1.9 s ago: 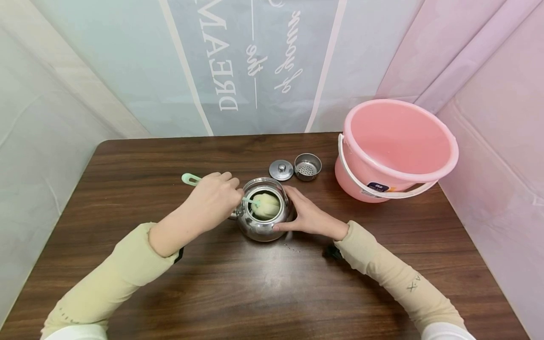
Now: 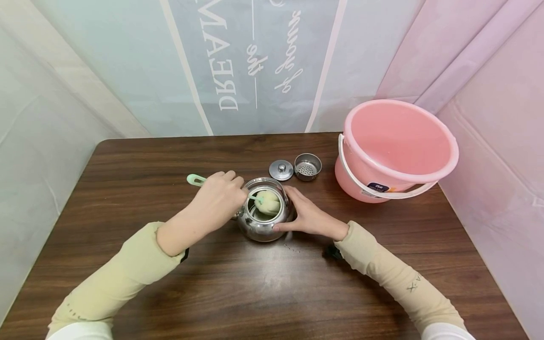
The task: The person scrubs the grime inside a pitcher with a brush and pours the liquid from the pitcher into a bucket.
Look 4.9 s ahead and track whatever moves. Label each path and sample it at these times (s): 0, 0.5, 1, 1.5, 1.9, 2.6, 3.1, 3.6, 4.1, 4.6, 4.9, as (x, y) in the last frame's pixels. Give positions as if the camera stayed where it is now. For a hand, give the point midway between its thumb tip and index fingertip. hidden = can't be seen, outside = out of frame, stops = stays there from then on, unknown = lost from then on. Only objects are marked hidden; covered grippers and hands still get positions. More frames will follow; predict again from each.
left hand: (239, 193) (232, 198) (232, 198) (236, 196) (242, 199) (235, 204) (232, 205) (240, 199) (237, 196) (233, 201) (234, 200)

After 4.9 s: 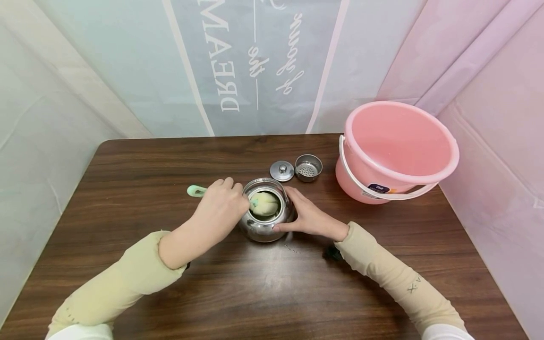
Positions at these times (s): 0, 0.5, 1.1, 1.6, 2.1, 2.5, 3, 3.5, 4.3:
green-handled sponge brush: (246, 200) (249, 199) (251, 200) (248, 204) (243, 204) (239, 199) (233, 199) (229, 198) (220, 194)
left hand: (235, 200) (239, 198) (241, 200) (240, 202) (230, 201) (223, 198) (215, 201) (213, 198) (204, 198)

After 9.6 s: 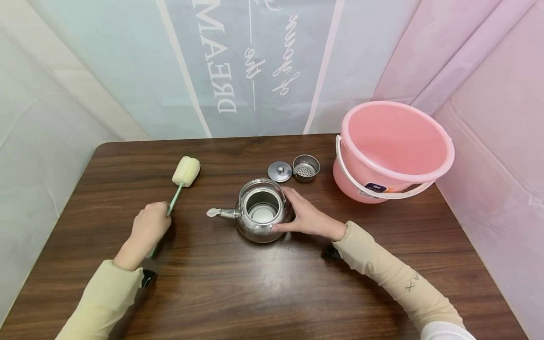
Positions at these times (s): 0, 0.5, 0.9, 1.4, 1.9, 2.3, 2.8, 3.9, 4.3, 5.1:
left hand: (164, 219) (168, 221) (172, 203) (193, 191) (218, 196) (230, 204) (236, 210) (236, 211) (236, 212) (236, 203)

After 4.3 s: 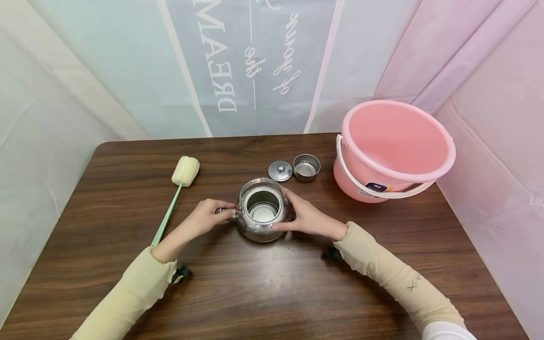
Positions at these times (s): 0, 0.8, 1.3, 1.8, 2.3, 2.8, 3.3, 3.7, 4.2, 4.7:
stainless steel pitcher with spout: (261, 211) (262, 202) (266, 191) (269, 179) (271, 171) (273, 161) (281, 153) (291, 147) (300, 135) (317, 121)
left hand: (236, 212) (237, 202) (238, 190) (241, 178) (242, 168) (244, 158) (251, 150) (260, 142) (268, 132) (283, 119)
right hand: (278, 207) (281, 199) (285, 189) (287, 178) (291, 170) (296, 162) (305, 155) (314, 149) (325, 139) (342, 126)

